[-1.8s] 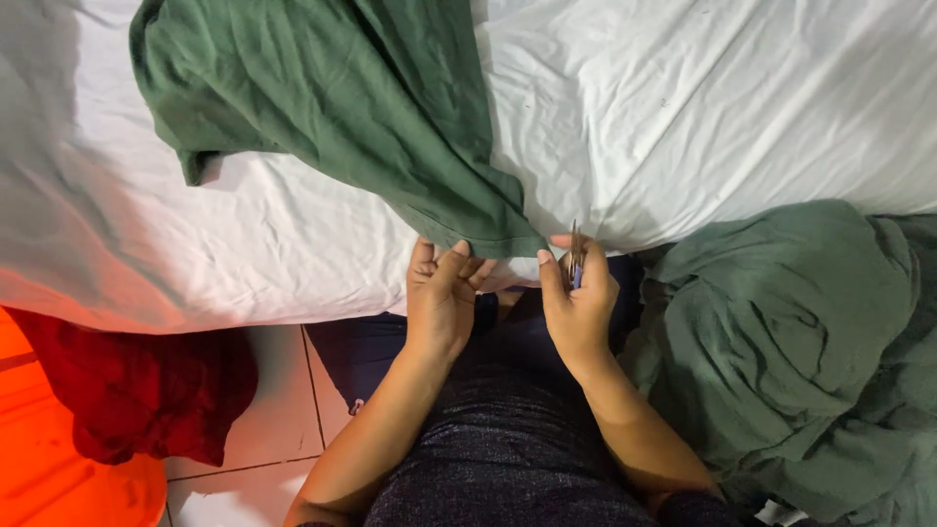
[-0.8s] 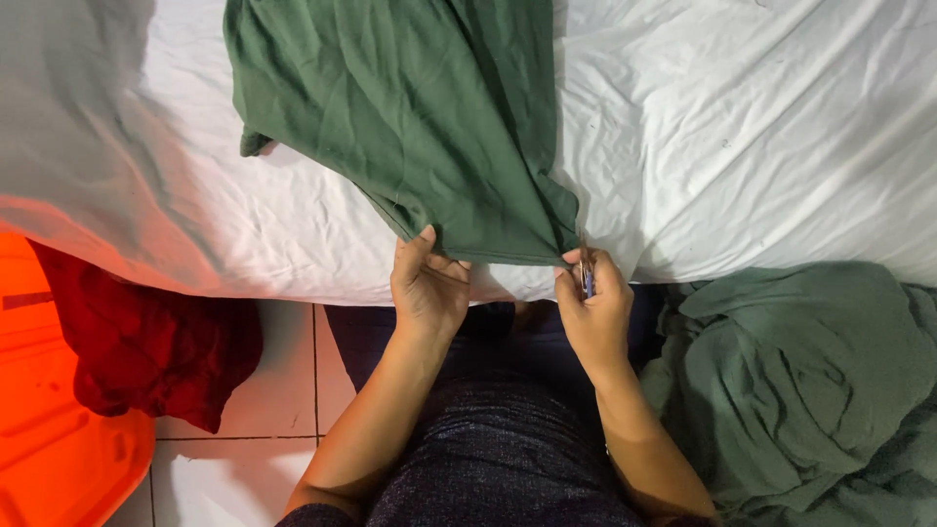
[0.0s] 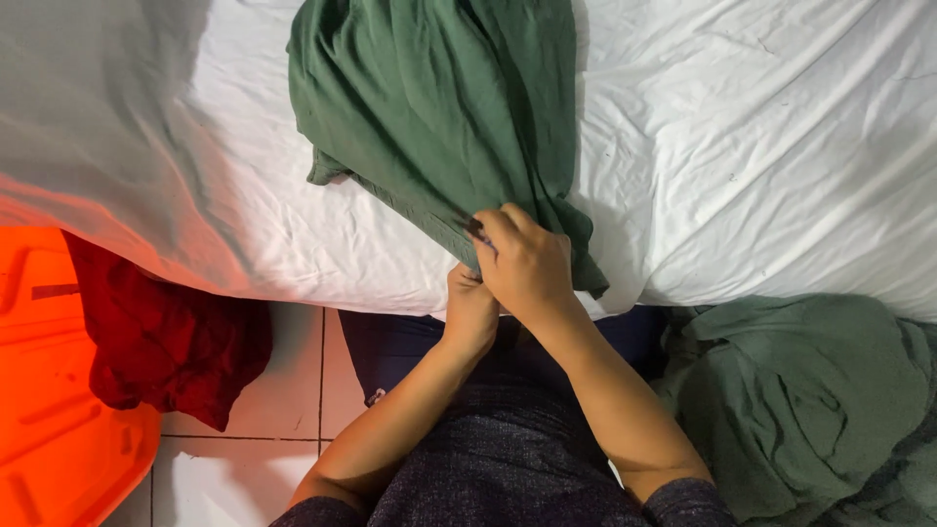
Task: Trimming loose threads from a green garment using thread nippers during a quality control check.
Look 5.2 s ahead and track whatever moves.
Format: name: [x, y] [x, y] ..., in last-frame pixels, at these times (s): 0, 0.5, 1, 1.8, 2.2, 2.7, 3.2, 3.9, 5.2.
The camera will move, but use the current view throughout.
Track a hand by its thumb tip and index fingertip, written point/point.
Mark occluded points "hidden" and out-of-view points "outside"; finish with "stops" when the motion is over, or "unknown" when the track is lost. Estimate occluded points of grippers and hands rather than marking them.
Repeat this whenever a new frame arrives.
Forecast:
green garment: [447, 110] [450, 108] [449, 110] [444, 112] [441, 106] [447, 104] [454, 104] [458, 92] [474, 95]
thread nippers: [477, 234] [593, 245] [607, 236] [598, 267] [614, 247] [696, 215] [702, 213] [626, 219] [642, 231]
left hand: [515, 250]/[511, 249] [466, 229]/[485, 235] [462, 249]/[507, 243] [446, 226]/[473, 211] [375, 207]/[415, 179] [385, 178]/[421, 160] [415, 214]/[411, 206] [418, 204]/[413, 186] [418, 218]/[417, 198]
right hand: [473, 232]/[477, 215] [552, 243]/[557, 248] [579, 231]/[564, 241] [577, 248]/[576, 245] [602, 242]/[597, 233] [663, 210]/[667, 203] [670, 204]/[673, 202] [593, 222]/[626, 201] [615, 237]/[636, 205]

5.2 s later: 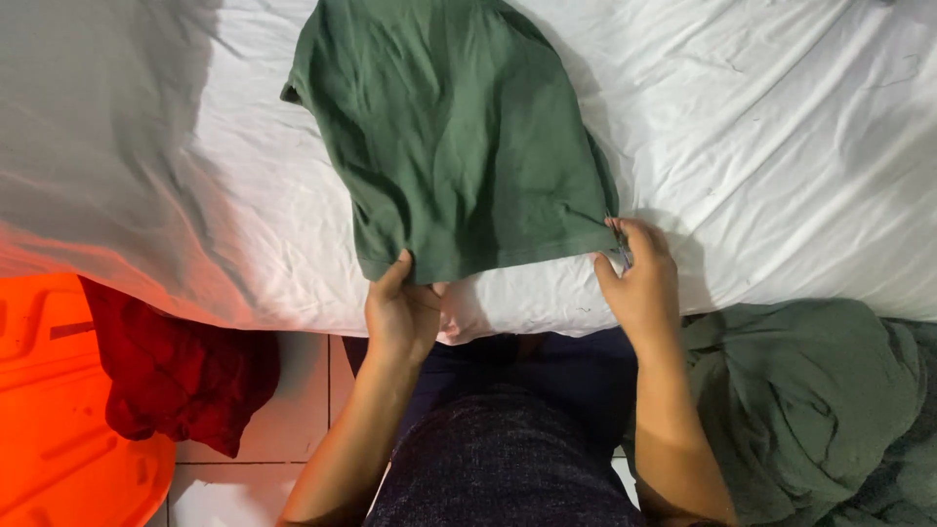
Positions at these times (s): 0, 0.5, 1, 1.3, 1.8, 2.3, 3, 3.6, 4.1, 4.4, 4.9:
green garment: [454, 132] [466, 139] [467, 138] [472, 137] [478, 123] [466, 130] [480, 122] [480, 122] [484, 123] [479, 129] [475, 129]
thread nippers: [622, 249] [563, 251] [645, 248] [629, 250] [558, 270] [556, 258] [565, 262] [563, 256] [561, 262] [554, 273] [563, 285]
left hand: [407, 249]/[406, 230] [462, 248]/[464, 229] [394, 248]/[426, 234] [418, 256]/[450, 240] [468, 257]/[489, 237] [472, 262]/[485, 242] [468, 269]/[470, 267] [507, 325]/[518, 319] [499, 250]/[515, 263] [496, 247]/[494, 247] [495, 251]/[489, 242]
right hand: [597, 256]/[615, 225] [522, 254]/[529, 244] [593, 239]/[607, 234] [596, 238]/[601, 232] [527, 270]/[528, 253] [523, 263]/[516, 239] [529, 274]/[524, 246] [533, 271]/[527, 238] [530, 276]/[521, 249] [515, 255]/[527, 239] [527, 268]/[533, 263]

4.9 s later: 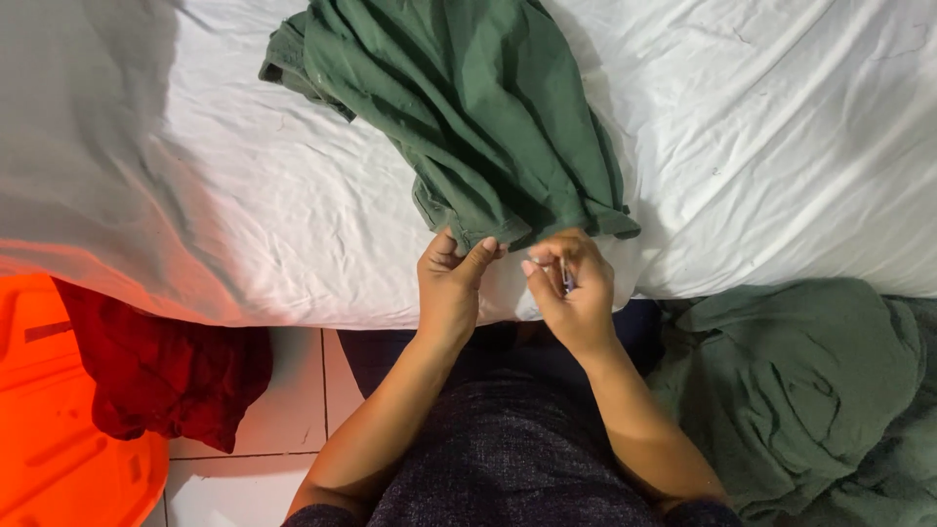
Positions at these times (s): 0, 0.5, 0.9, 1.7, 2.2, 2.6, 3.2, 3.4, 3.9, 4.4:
thread nippers: [565, 275] [530, 247] [539, 284] [511, 248] [512, 263] [531, 248] [547, 239] [542, 213] [509, 154] [515, 172]
left hand: [493, 240]/[486, 231] [489, 241]/[484, 222] [454, 229]/[466, 213] [475, 236]/[467, 219] [469, 231]/[473, 220] [478, 237]/[467, 217] [444, 221]/[435, 225] [457, 236]/[442, 236] [456, 247]/[428, 221] [444, 202]/[444, 202]
right hand: [527, 258]/[533, 253] [506, 224]/[505, 240] [510, 272]/[512, 268] [474, 222]/[481, 229] [479, 247]/[490, 237] [499, 239]/[511, 229] [521, 232]/[528, 234] [497, 203]/[521, 196] [478, 168]/[478, 172] [486, 181]/[484, 180]

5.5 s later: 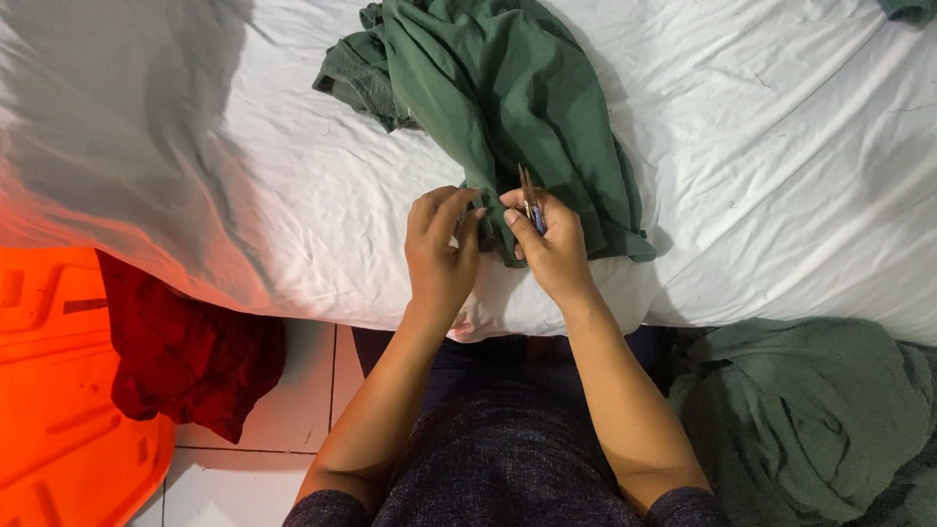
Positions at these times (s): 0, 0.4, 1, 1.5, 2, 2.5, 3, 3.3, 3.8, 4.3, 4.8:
thread nippers: [531, 202] [536, 202] [539, 204] [524, 213] [541, 206] [541, 205] [494, 252] [485, 251] [481, 241] stops
left hand: [477, 201]/[476, 195] [466, 206]/[474, 205] [472, 202]/[473, 210] [494, 202]/[498, 214] [484, 211]/[487, 217] [468, 208]/[474, 213] [446, 209]/[453, 218] [446, 209]/[453, 218] [451, 212]/[454, 219] [454, 213]/[459, 221] [455, 218]/[461, 222]
right hand: [509, 212]/[504, 205] [514, 212]/[508, 203] [504, 212]/[509, 203] [501, 223]/[501, 208] [508, 216]/[512, 208] [512, 215]/[514, 207] [495, 241]/[471, 247] [490, 238]/[479, 260] [487, 228]/[472, 248] stops

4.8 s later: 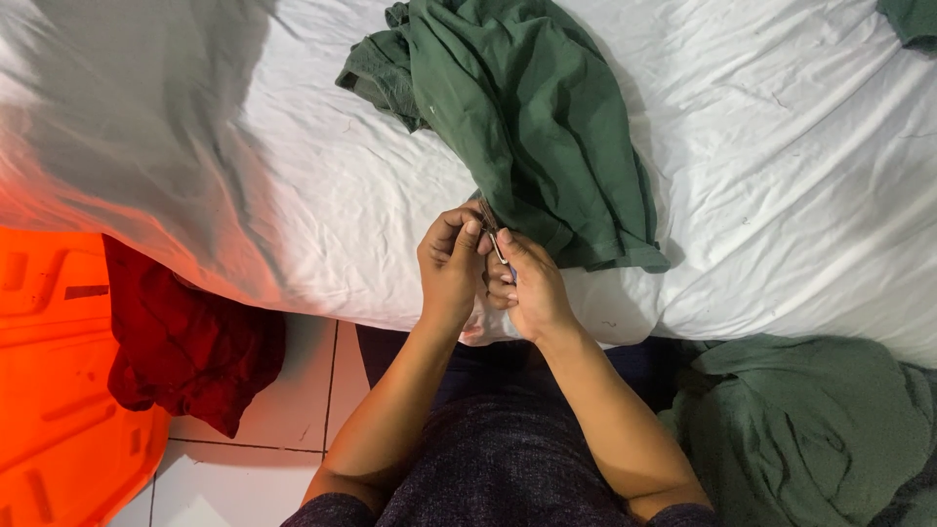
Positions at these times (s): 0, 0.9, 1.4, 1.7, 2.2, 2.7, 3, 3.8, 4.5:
thread nippers: [496, 240] [539, 228] [574, 215] [563, 222] [580, 224] [525, 280] [522, 272] [543, 280] [574, 223]
left hand: [474, 220]/[481, 225] [496, 270]/[495, 250] [514, 252]/[506, 236] [509, 235]/[508, 234] [508, 233]/[512, 237] [505, 236]/[507, 244] [504, 239]/[507, 248] [502, 247]/[507, 260] [520, 273]/[515, 272]
right hand: [503, 226]/[483, 245] [515, 224]/[528, 216] [543, 223]/[543, 221] [530, 227]/[535, 224] [550, 224]/[551, 219] [533, 271]/[517, 306] [528, 259]/[502, 278] [551, 264]/[517, 275] [546, 227]/[550, 229]

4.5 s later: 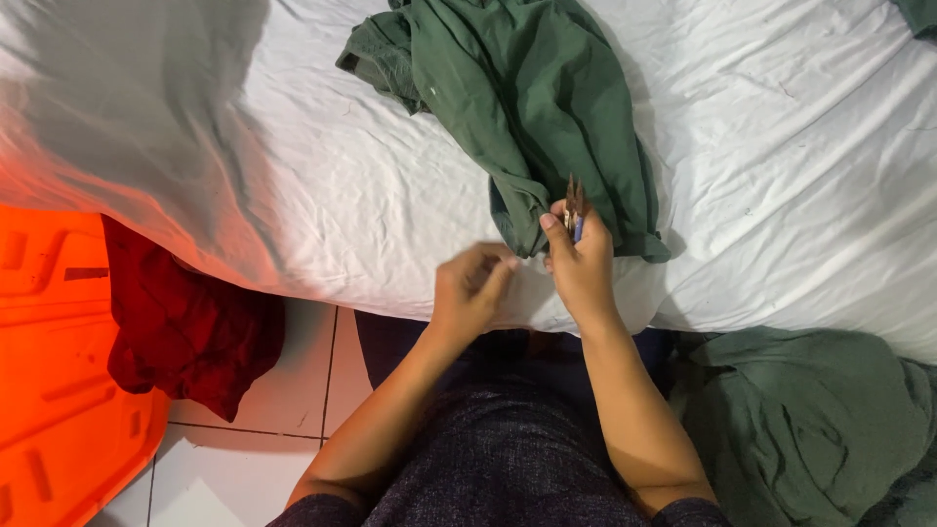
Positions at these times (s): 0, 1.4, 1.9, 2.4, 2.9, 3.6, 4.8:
thread nippers: [574, 212] [531, 261] [525, 254] [528, 259] [526, 257] [561, 223] [601, 237]
left hand: [519, 261]/[514, 260] [513, 227]/[519, 233] [504, 228]/[513, 239] [505, 235]/[514, 250] [501, 242]/[508, 256] [507, 260]/[512, 282] [499, 251]/[495, 218]
right hand: [546, 216]/[550, 218] [538, 251]/[520, 274] [529, 245]/[516, 269] [534, 245]/[514, 265] [532, 244]/[517, 269] [533, 227]/[542, 225] [554, 250]/[566, 233]

